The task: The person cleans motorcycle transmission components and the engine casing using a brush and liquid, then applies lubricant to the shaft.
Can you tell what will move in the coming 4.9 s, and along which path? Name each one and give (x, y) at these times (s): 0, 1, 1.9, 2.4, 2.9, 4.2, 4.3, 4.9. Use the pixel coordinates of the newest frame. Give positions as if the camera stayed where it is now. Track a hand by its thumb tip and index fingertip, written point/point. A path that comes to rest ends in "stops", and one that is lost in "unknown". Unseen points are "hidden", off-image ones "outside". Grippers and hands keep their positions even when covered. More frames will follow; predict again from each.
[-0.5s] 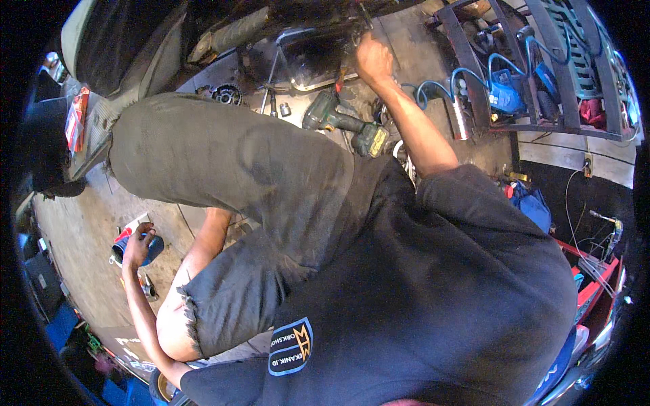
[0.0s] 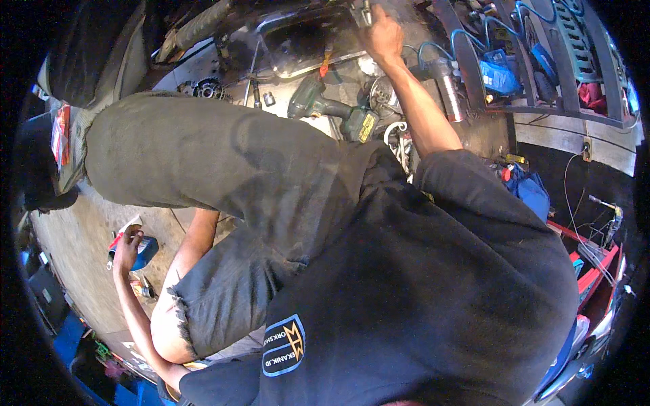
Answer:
metal air blow gun with blue hose: (367, 15) (312, 30) (189, 214) (170, 269) (162, 274) hidden hidden (166, 245)
oblong metal transmission cover: hidden hidden (215, 292) (196, 299) (202, 290) (195, 301) (195, 301) (186, 304)
left hand: (141, 233)/(140, 228) (91, 235)/(86, 228) (212, 301)/(212, 309) (196, 293)/(190, 298) (212, 290)/(206, 301) (177, 277)/(176, 286) (177, 277)/(176, 286) (178, 291)/(177, 287)
right hand: (366, 25)/(374, 14) (299, 31)/(297, 22) (201, 196)/(205, 183) (174, 280)/(174, 264) (165, 289)/(174, 272) (172, 249)/(179, 238) (173, 249)/(180, 238) (173, 257)/(178, 244)

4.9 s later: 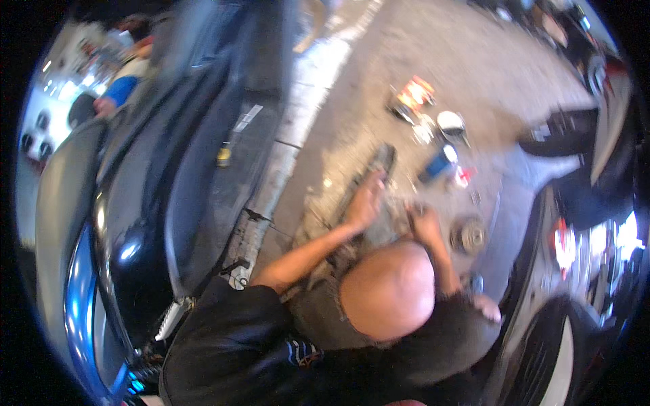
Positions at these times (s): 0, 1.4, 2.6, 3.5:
metal air blow gun with blue hose: (416, 210) (396, 203) (479, 283) (489, 258)
oblong metal transmission cover: (366, 188) (383, 193) (361, 195) (378, 188)
left hand: (379, 183)/(380, 173) (371, 179)/(375, 168) (344, 162)/(344, 156) (467, 237)/(472, 214)
right hand: (404, 207)/(405, 218) (388, 201)/(399, 212) (477, 269)/(470, 277) (484, 245)/(477, 256)

